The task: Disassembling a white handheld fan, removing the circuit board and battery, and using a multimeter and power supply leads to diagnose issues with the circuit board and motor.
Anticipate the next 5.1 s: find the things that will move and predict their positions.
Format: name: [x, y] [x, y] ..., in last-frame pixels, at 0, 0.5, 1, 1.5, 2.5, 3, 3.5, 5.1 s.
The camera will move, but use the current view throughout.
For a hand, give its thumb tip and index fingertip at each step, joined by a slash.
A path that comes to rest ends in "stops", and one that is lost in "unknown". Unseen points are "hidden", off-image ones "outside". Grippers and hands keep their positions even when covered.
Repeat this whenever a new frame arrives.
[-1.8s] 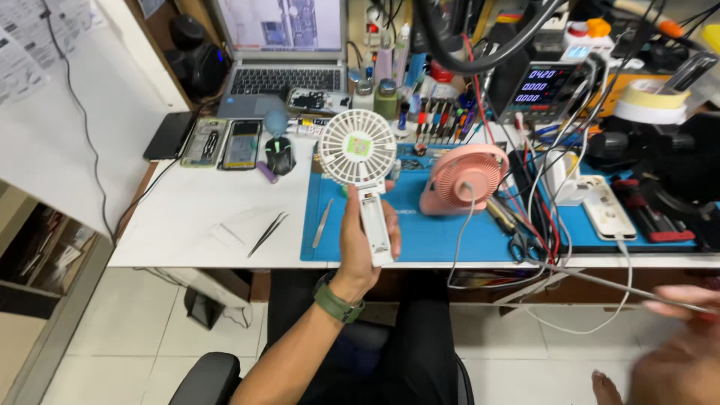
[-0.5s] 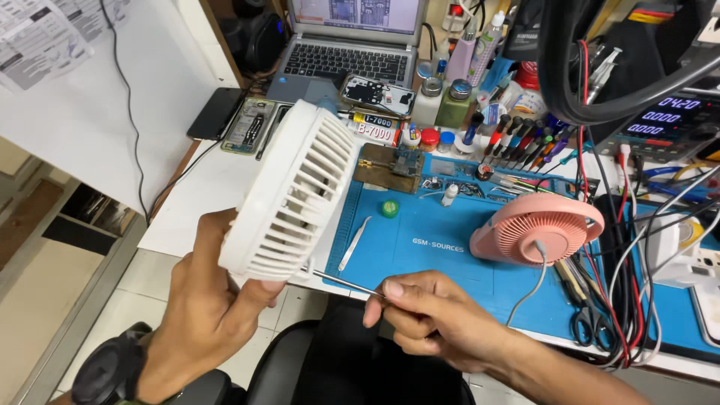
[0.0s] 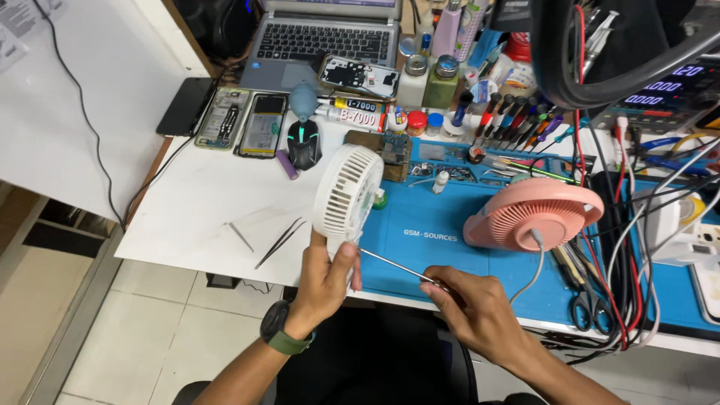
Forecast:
white handheld fan: [347, 206] [356, 248] [399, 217] [368, 198] [371, 213] [370, 210] [366, 207] [380, 203]
long red-handled screwdriver: [422, 277] [419, 313] [445, 308] [441, 275] [408, 236] [392, 227] [382, 226] [424, 218]
left hand: [354, 253]/[358, 219] [359, 295]/[367, 278] [388, 265]/[395, 243] [360, 229]/[385, 211] [359, 229]/[399, 236] [355, 223]/[394, 231] [352, 224]/[393, 231] [393, 217]/[407, 225]
right hand: [429, 295]/[425, 287] [421, 327]/[407, 329] [450, 316]/[440, 332] [456, 287]/[451, 273] [409, 254]/[403, 229] [393, 248]/[402, 226] [372, 241]/[394, 220] [433, 225]/[434, 219]

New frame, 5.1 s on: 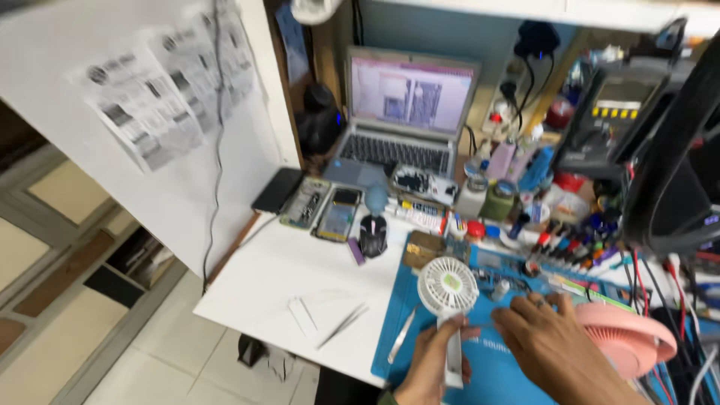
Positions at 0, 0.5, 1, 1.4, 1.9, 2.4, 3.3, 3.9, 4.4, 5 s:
white handheld fan: [449, 304] [445, 298] [442, 293] [431, 285] [431, 290] [432, 288] [434, 284] [426, 288] [410, 285] [432, 291]
long red-handled screwdriver: [491, 325] [493, 329] [496, 333] [500, 337] [476, 342] [480, 339] [493, 370] [492, 359] [491, 364] [481, 330]

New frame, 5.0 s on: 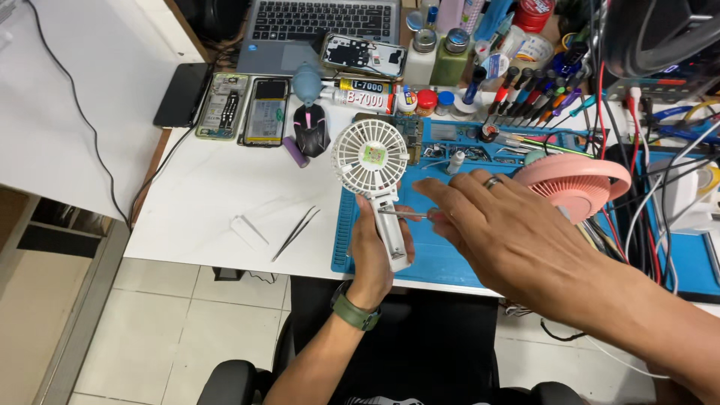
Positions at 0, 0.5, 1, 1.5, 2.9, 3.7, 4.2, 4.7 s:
white handheld fan: [376, 180] [366, 179] [366, 176] [365, 174] [342, 175] [346, 202] [352, 213] [357, 222]
long red-handled screwdriver: [426, 215] [403, 204] [393, 201] [390, 201] [413, 252] outside outside outside
left hand: [361, 203]/[419, 222] [351, 202]/[396, 192] [351, 201]/[407, 217] [352, 201]/[405, 214] [332, 203]/[379, 224] [336, 232]/[378, 238] unknown
right hand: [436, 232]/[422, 193] [417, 230]/[406, 203] [390, 229]/[396, 192] [385, 222]/[401, 198] [423, 269]/[427, 263] outside outside outside

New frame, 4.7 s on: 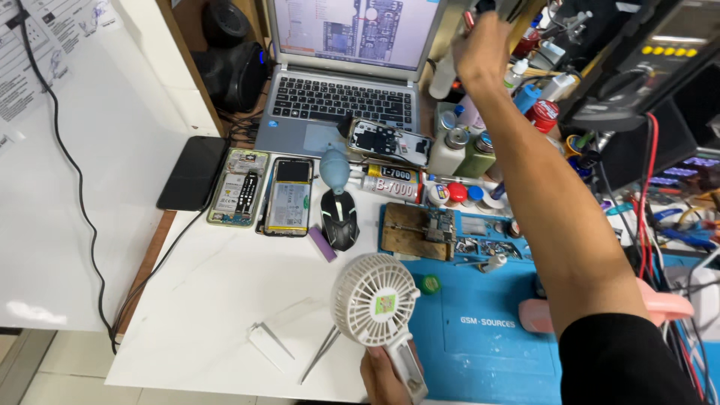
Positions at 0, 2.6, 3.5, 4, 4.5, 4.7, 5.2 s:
white handheld fan: [380, 315] [414, 310] [354, 339] [379, 315] [416, 272] [405, 271] [383, 284]
long red-handled screwdriver: [470, 20] outside [454, 402] [481, 392] [514, 380] [528, 375] [511, 386]
left hand: [369, 351]/[379, 342] [403, 354]/[447, 338] outside/[373, 358] [366, 392]/[379, 325] [404, 331]/[415, 272] [402, 319]/[417, 281] [383, 331]/[424, 323]
right hand: [464, 43]/[465, 44] outside outside unknown

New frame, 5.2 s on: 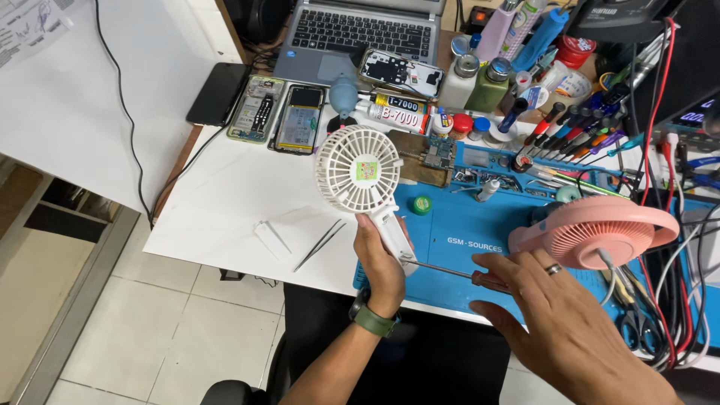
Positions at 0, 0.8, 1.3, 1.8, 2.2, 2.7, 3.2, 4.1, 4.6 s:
white handheld fan: [366, 188] [375, 192] [376, 194] [380, 203] [398, 197] [383, 198] [381, 194] [403, 192] [479, 190]
long red-handled screwdriver: [468, 276] [464, 290] [473, 287] [462, 294] [452, 284] [475, 277] [474, 283] [486, 277] [506, 270]
left hand: [360, 225]/[403, 228] [368, 224]/[409, 244] [369, 226]/[408, 240] [377, 239]/[382, 204] [389, 231]/[398, 203] [378, 233]/[402, 221] [376, 229]/[406, 225] [404, 225]/[415, 212] [466, 235]/[447, 196]
right hand: [483, 309]/[480, 272] [468, 316]/[470, 284] [486, 309]/[481, 285] [475, 298]/[455, 312] [485, 307]/[465, 288] [488, 306]/[482, 271] [478, 307]/[485, 286] [493, 296]/[490, 276] [517, 292]/[516, 277]

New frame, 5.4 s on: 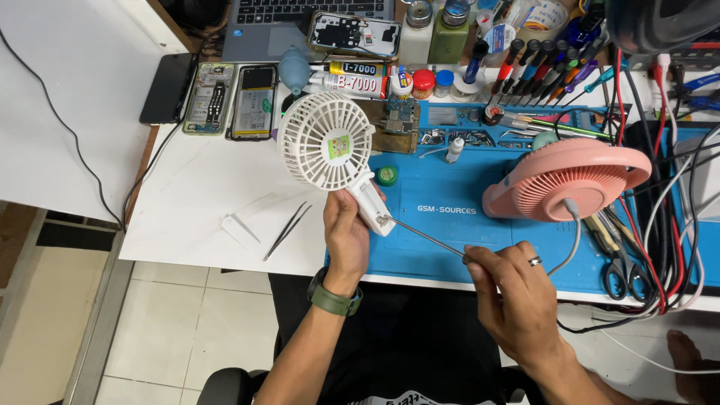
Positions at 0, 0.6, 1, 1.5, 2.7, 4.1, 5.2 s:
white handheld fan: [334, 158] [327, 169] [308, 173] [318, 171] [328, 170] [204, 226] [375, 164]
long red-handled screwdriver: [458, 253] [432, 249] [410, 249] [420, 245] [424, 242] hidden [468, 239]
left hand: [345, 197]/[361, 177] [335, 205]/[355, 184] [328, 206]/[342, 185] [337, 205]/[349, 180] [349, 206]/[358, 182] [234, 259]/[259, 242] [394, 206]/[394, 186]
right hand: [474, 272]/[471, 260] [432, 284]/[449, 242] [420, 272]/[419, 249] [429, 269]/[431, 240] [434, 261]/[430, 238] unknown

